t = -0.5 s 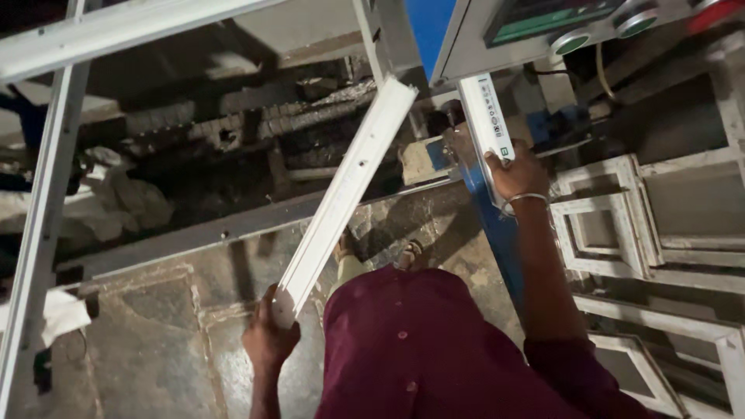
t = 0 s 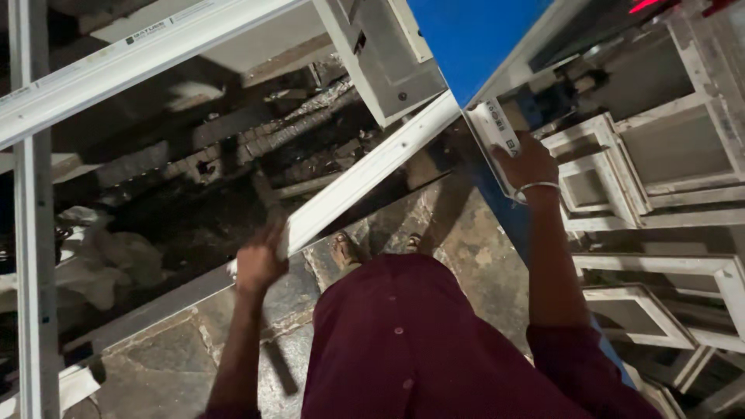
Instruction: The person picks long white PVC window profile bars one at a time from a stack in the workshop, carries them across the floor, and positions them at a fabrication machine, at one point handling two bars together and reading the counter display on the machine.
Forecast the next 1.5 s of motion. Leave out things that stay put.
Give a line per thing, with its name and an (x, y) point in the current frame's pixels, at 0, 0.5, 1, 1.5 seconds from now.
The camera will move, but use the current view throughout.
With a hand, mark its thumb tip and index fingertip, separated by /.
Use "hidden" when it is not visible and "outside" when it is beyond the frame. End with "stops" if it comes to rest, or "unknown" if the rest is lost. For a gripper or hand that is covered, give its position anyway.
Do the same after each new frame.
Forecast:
plain white PVC profile bar: (353, 184) (390, 143) (397, 126) (408, 125)
white PVC profile bar with BAYDEE print: (495, 134) (507, 147) (485, 138) (448, 142)
left hand: (282, 257)/(282, 217) (329, 185)/(334, 148) (359, 160)/(366, 121) (446, 131)/(418, 97)
right hand: (492, 150)/(513, 138) (501, 180)/(528, 157) (501, 192)/(517, 170) (469, 216)/(479, 192)

